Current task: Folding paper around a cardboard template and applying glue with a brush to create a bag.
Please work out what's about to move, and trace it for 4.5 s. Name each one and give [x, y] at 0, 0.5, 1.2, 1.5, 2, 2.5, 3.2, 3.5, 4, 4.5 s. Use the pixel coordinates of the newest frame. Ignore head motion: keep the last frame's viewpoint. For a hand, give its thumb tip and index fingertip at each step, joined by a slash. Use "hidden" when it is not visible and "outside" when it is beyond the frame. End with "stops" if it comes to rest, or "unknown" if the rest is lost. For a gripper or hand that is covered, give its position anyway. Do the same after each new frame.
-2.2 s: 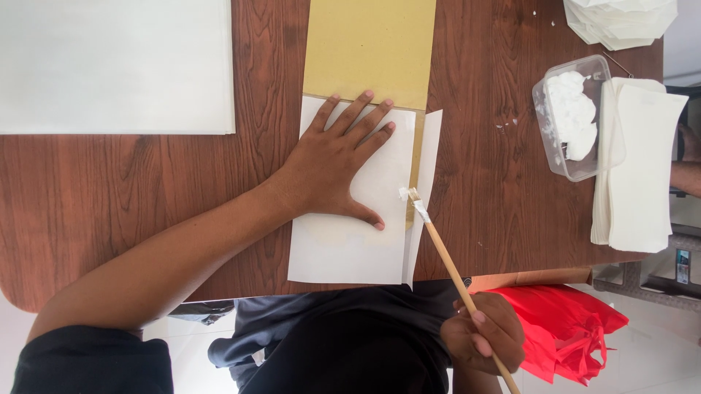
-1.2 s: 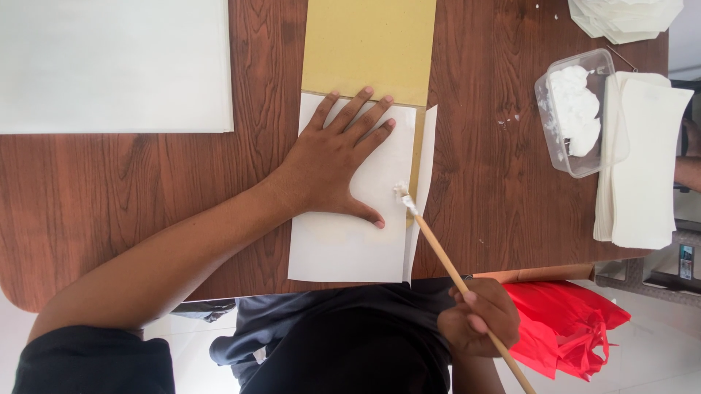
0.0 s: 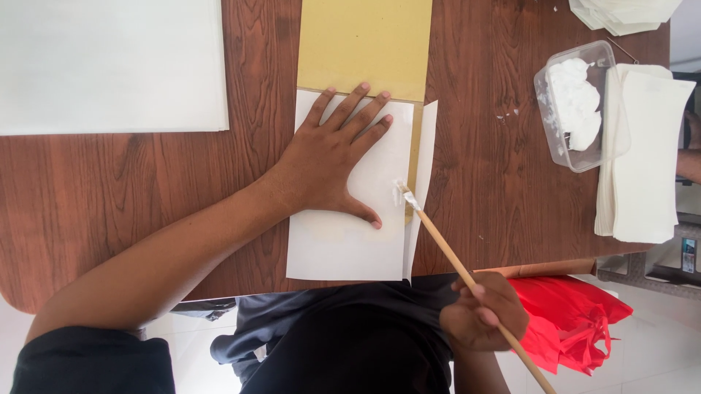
wooden-handled glue brush: [474, 289] [476, 300] [480, 289] [492, 276] [489, 272] [488, 277] [488, 299] [491, 291] [476, 312] [478, 343]
right hand: [496, 316]/[480, 295] [502, 322]/[481, 301] [497, 306]/[480, 288] [504, 291]/[492, 271] [494, 281]/[481, 261] [489, 277]/[472, 258] [515, 311]/[487, 301] [511, 302]/[485, 289] [512, 342]/[482, 322] [528, 375]/[486, 357]

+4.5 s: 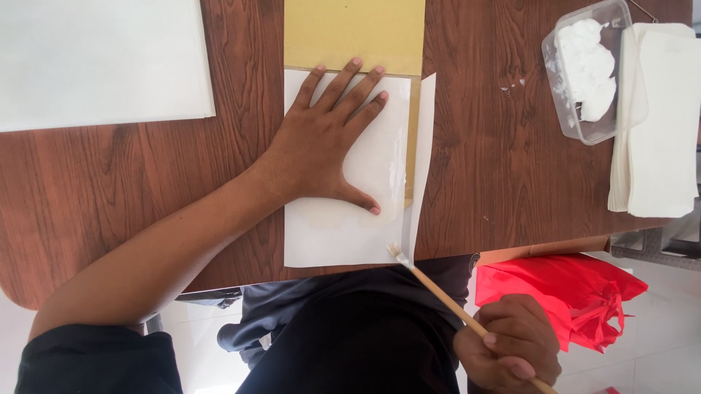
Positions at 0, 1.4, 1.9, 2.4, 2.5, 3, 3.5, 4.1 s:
wooden-handled glue brush: [480, 329] [487, 282] [485, 284] [479, 329] [482, 330] [527, 333] [473, 342] [467, 353]
right hand: [532, 362]/[488, 342] [505, 300]/[486, 279] [504, 304]/[485, 284] [521, 370]/[497, 340] [519, 364]/[495, 338] [562, 329]/[531, 332] [499, 371]/[477, 341] [499, 387]/[480, 354]

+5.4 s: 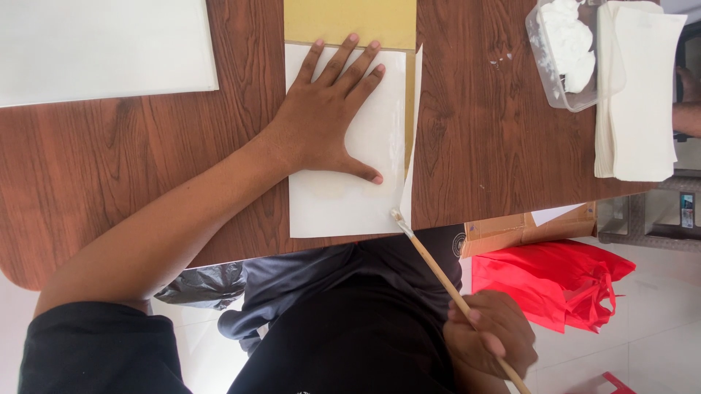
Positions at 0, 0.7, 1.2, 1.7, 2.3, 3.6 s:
wooden-handled glue brush: [464, 308] [636, 241] [640, 210] [545, 158] [545, 151] [530, 158]
left hand: [381, 187]/[381, 65] [401, 125]/[383, 72] [417, 150]/[424, 125] [421, 150]/[428, 128] [418, 150]/[427, 126] [425, 151]/[423, 123]
right hand: [502, 349]/[480, 321] [676, 276]/[645, 264] [665, 218]/[637, 206] [536, 142]/[519, 136] [533, 132]/[514, 128] [519, 147]/[513, 141]

